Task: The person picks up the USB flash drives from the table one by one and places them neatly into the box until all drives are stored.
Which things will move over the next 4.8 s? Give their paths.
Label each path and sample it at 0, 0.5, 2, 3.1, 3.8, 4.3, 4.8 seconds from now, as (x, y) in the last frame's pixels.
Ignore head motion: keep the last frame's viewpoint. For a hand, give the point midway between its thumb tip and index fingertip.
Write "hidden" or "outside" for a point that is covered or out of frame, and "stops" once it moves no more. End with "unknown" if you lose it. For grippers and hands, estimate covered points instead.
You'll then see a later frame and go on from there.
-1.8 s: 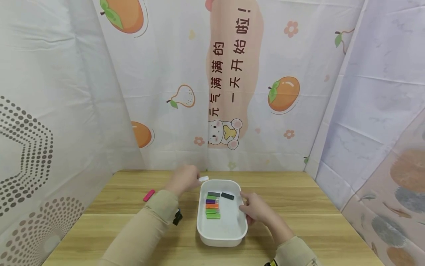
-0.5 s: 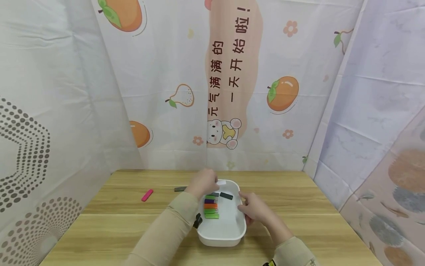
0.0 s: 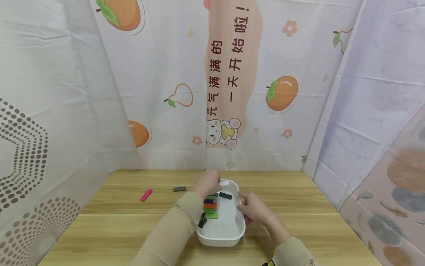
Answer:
white USB flash drive: (224, 183) (225, 188) (228, 199) (228, 199) stops

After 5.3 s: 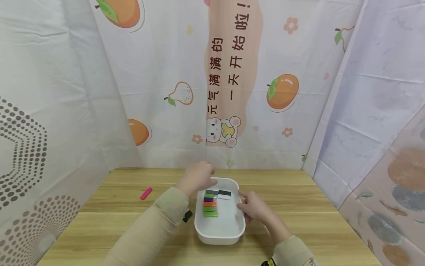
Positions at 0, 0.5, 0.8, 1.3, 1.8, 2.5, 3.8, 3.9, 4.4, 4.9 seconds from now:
left hand: (213, 182) (200, 177) (191, 175) (175, 171) (158, 170) (146, 171) (141, 194) (141, 196) (139, 199) (138, 200)

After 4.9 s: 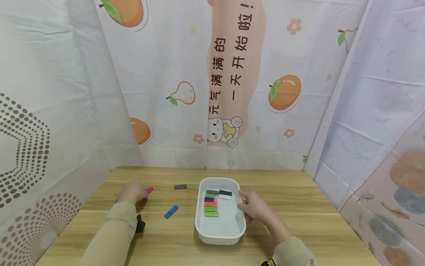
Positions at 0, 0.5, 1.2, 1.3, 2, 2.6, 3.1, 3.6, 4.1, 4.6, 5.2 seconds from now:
pink USB flash drive: (148, 191) (148, 191) (151, 187) (152, 186) (159, 180) (163, 177) (166, 174) (174, 173) (187, 174) (199, 174) (210, 172)
left hand: (139, 199) (138, 199) (146, 196) (147, 195) (151, 189) (156, 185) (159, 180) (166, 179) (180, 179) (192, 180) (205, 178)

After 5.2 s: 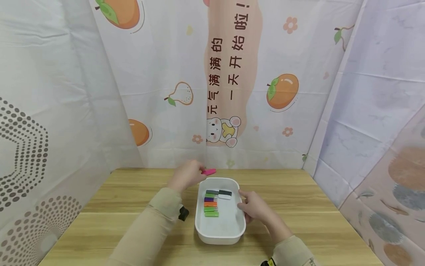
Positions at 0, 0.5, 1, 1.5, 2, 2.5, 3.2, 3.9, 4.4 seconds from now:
pink USB flash drive: (209, 172) (217, 173) (223, 178) (225, 185) (227, 192) (228, 196) (226, 200) stops
left hand: (204, 178) (212, 179) (217, 184) (219, 190) (221, 196) (222, 199) (218, 203) stops

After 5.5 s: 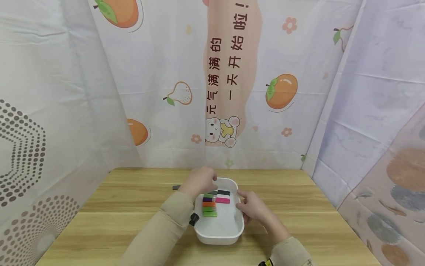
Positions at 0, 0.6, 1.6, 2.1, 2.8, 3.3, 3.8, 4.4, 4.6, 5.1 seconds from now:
left hand: (215, 187) (202, 185) (174, 186) (167, 188) (165, 201) (164, 212) (161, 218) stops

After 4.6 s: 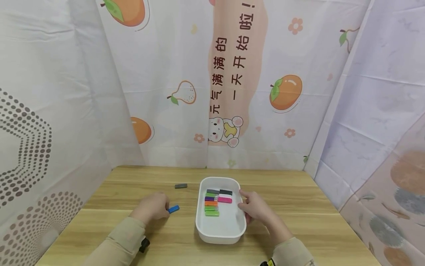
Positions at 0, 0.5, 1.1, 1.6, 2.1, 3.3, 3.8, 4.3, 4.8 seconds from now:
blue USB flash drive: (173, 210) (172, 210) (173, 208) (175, 205) (175, 204) (188, 193) (196, 187) (207, 183) (215, 182)
left hand: (162, 216) (161, 216) (162, 214) (165, 212) (166, 210) (178, 198) (187, 193) (198, 189) (207, 189)

